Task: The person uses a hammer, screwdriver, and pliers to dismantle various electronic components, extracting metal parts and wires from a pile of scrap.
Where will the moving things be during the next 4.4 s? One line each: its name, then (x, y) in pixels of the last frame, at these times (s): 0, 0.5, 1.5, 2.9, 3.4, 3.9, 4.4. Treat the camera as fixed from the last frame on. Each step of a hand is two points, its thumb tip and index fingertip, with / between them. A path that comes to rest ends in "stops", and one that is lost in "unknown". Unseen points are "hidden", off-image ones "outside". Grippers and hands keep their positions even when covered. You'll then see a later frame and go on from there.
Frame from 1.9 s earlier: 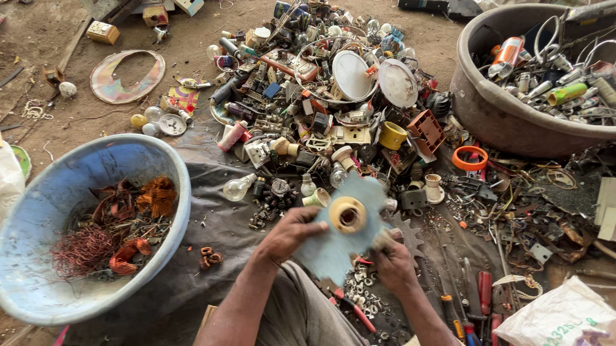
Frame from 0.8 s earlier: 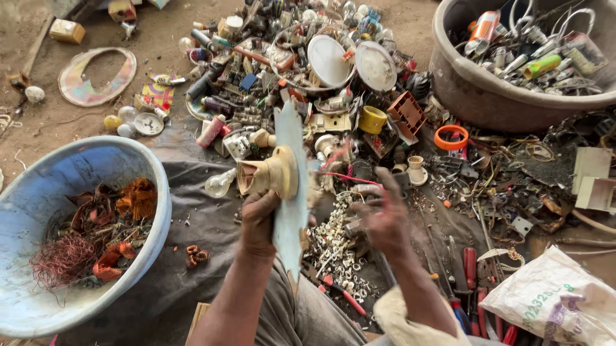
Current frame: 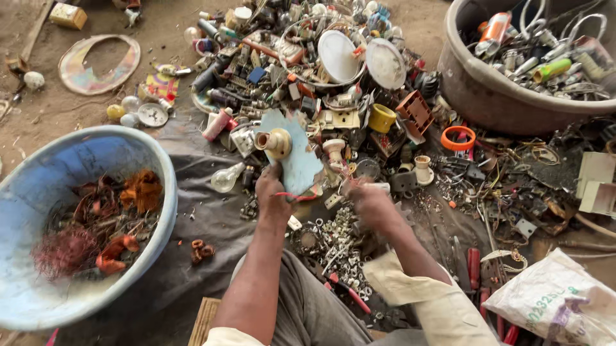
light blue board with cream bulb socket: (289, 152) (254, 152) (283, 180) stops
small copper-wound coil component: (350, 186) (425, 156) (390, 218) (400, 240) (386, 232) stops
left hand: (276, 164)/(287, 157) (245, 164)/(254, 148) (385, 223)/(389, 200) (379, 227)/(380, 223) (381, 229)/(380, 227) (382, 230)/(382, 227) (377, 226)/(377, 227)
right hand: (358, 188)/(348, 189) (435, 148)/(423, 147) (415, 192)/(409, 199) (412, 241)/(414, 233) (394, 236)/(389, 232) stops

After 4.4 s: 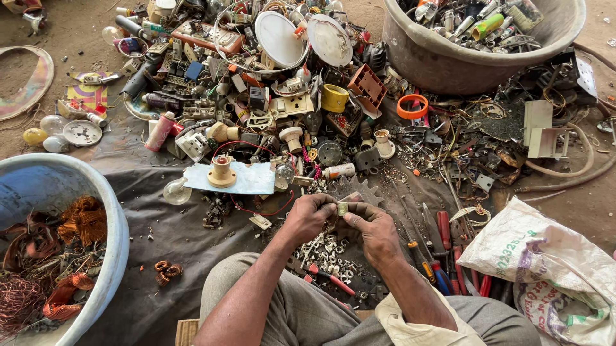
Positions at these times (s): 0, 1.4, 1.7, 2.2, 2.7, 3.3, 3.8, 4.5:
small copper-wound coil component: (342, 209) (333, 212) (339, 207) (328, 223) (323, 230) (319, 238) (318, 249) (318, 237)
left hand: (334, 206)/(335, 207) (332, 196)/(330, 201) (334, 206)/(331, 212) (340, 196)/(327, 209) (327, 181)/(319, 205) (305, 178)/(300, 179) (290, 178)/(291, 180) (313, 185)/(310, 186)
right hand: (348, 214)/(343, 208) (343, 211)/(337, 213) (346, 208)/(342, 207) (324, 225)/(323, 234) (323, 230)/(318, 235) (318, 238)/(317, 247) (318, 252)/(317, 256) (320, 241)/(313, 235)

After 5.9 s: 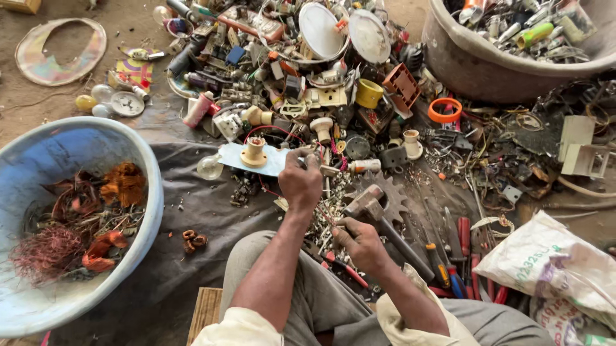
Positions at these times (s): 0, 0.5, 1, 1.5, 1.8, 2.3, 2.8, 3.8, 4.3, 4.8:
small copper-wound coil component: (332, 224) (329, 223) (330, 229) (367, 197) (356, 194) (354, 191) (368, 195) (365, 192) stops
metal hammer: (377, 216) (377, 216) (377, 216) (377, 216) (382, 206) (380, 209) (432, 177) (398, 185) (385, 188) (379, 186)
left hand: (310, 155)/(310, 155) (312, 155)/(309, 155) (323, 155)/(318, 153) (361, 199)/(361, 205) (356, 185)/(353, 190) (356, 185)/(357, 181) (351, 192)/(350, 194) (346, 185)/(341, 184) (342, 188)/(344, 190) (343, 187)/(343, 190)
right hand: (335, 230)/(334, 234) (330, 223)/(331, 241) (331, 232)/(336, 247) (372, 207)/(372, 204) (377, 193)/(377, 195) (379, 237)/(394, 221) (412, 212)/(414, 216) (395, 214)/(389, 221) (384, 211)/(389, 211) (382, 210)/(393, 216)

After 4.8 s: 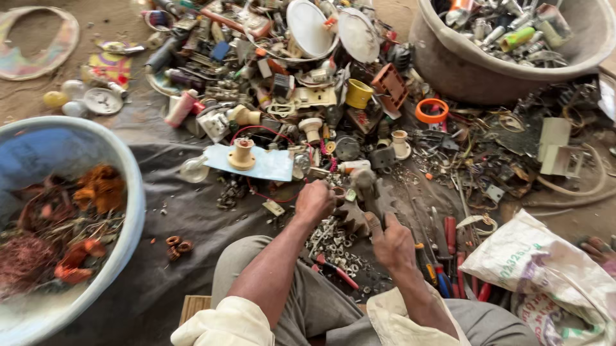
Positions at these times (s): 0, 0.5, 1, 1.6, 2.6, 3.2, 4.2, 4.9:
small copper-wound coil component: (348, 195) (344, 195) (353, 211) (367, 211) (360, 203) (356, 198) (300, 226) (339, 217)
metal hammer: (368, 195) (369, 196) (384, 195) stops
left hand: (329, 192)/(330, 195) (338, 197)/(331, 195) (352, 207)/(353, 213) (326, 188)/(332, 185) (355, 199)/(356, 206) (354, 191)/(361, 197) (304, 150)/(308, 153) (279, 142)/(328, 151)
right hand: (369, 216)/(379, 221) (373, 211)/(368, 228) (342, 220)/(353, 197) (375, 203)/(365, 211) (363, 207)/(360, 200) (363, 204)/(359, 199) (301, 227)/(302, 221) (393, 201)/(386, 206)

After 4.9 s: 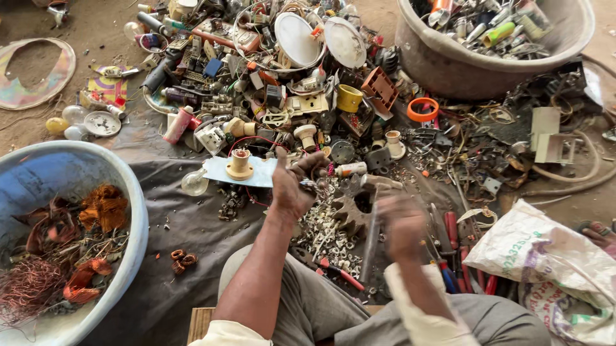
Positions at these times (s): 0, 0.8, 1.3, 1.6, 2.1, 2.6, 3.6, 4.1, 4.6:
small copper-wound coil component: (338, 216) (383, 202) (366, 191) (362, 189) (364, 194) (356, 190) (359, 192) (361, 192) (354, 194)
left hand: (275, 147)/(322, 152) (355, 197)/(351, 190) (356, 195)/(360, 199) (356, 193)/(359, 189) (360, 194)/(358, 192) (350, 185)/(351, 191) (351, 187)/(347, 182) (358, 200)/(360, 193) (345, 179)/(347, 179)
right hand: (389, 197)/(382, 202) (393, 195)/(383, 202) (365, 201)/(362, 199) (362, 196)/(358, 190) (371, 192)/(365, 193) (361, 202)/(360, 188) (369, 195)/(359, 187) (367, 195)/(359, 182) (360, 195)/(357, 188)

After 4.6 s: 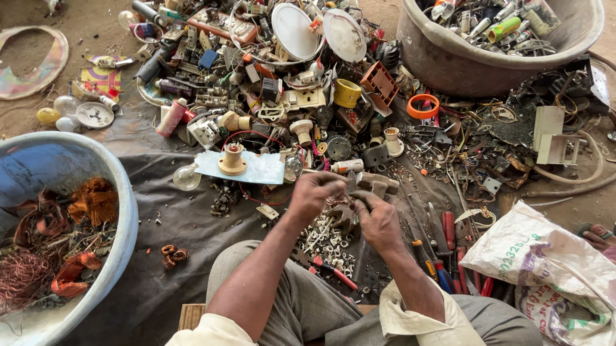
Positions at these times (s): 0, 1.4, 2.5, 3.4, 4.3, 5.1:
small copper-wound coil component: (350, 200) (353, 199) (350, 218) (370, 233) (361, 224) (364, 216)
left hand: (340, 184)/(343, 184) (347, 195)/(345, 190) (330, 186)/(333, 189) (366, 238)/(369, 226) (349, 217)/(352, 220) (348, 211)/(346, 211)
right hand: (356, 201)/(353, 194) (356, 204)/(354, 198) (351, 215)/(349, 211) (386, 227)/(377, 223) (369, 242)/(367, 231) (373, 215)/(376, 215)

